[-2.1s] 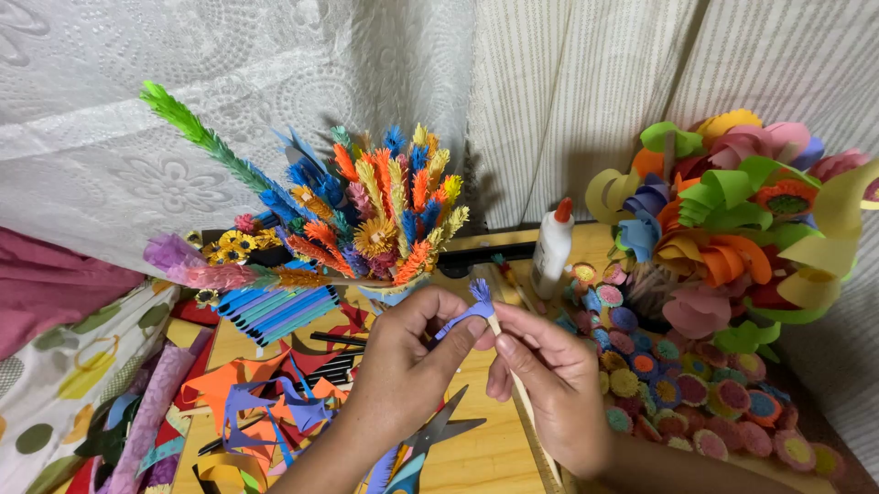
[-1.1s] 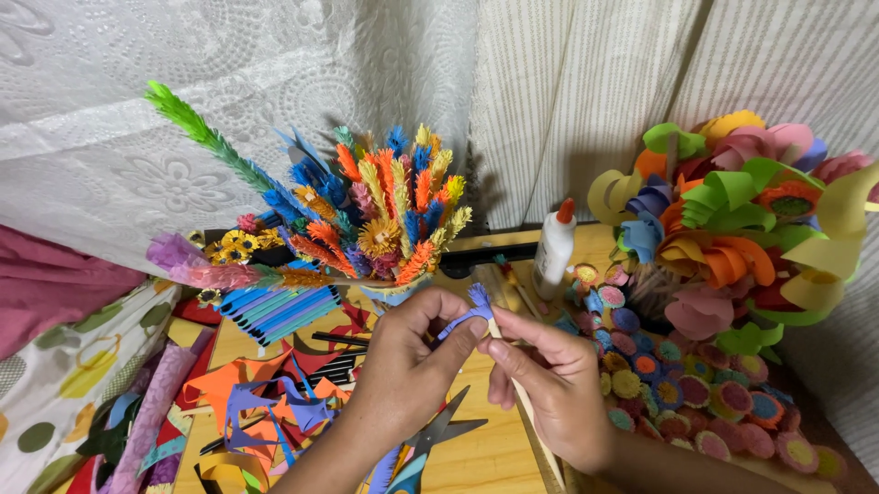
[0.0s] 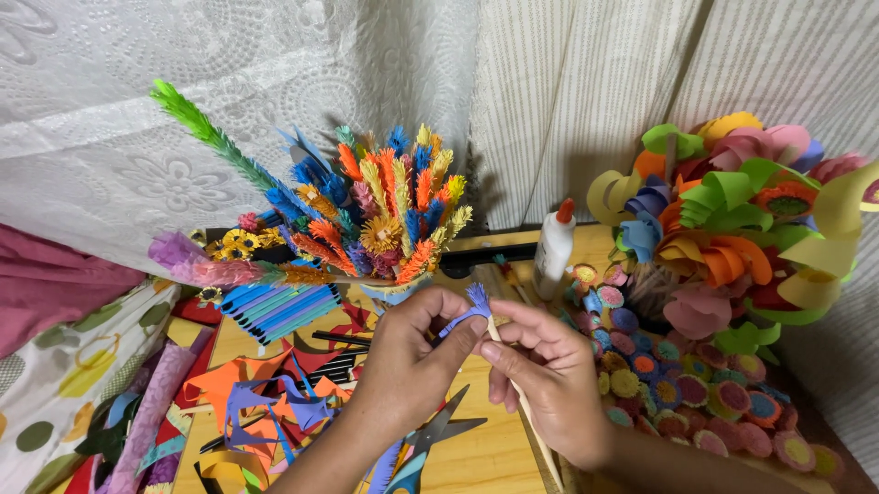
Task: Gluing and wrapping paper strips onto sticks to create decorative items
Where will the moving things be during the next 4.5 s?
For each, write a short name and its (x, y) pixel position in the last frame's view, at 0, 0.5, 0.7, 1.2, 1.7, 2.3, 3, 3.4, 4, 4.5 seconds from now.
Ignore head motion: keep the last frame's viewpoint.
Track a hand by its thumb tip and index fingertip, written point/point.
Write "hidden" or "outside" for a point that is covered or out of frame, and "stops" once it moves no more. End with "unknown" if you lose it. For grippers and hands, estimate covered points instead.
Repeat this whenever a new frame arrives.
right hand: (491, 354)/(490, 303) (494, 351)/(490, 308) (500, 348)/(493, 307) (498, 352)/(488, 309) (500, 352)/(497, 307) (502, 351)/(493, 307) (500, 355)/(493, 310) (501, 352)/(508, 315) (492, 357)/(494, 325) (502, 352)/(499, 320)

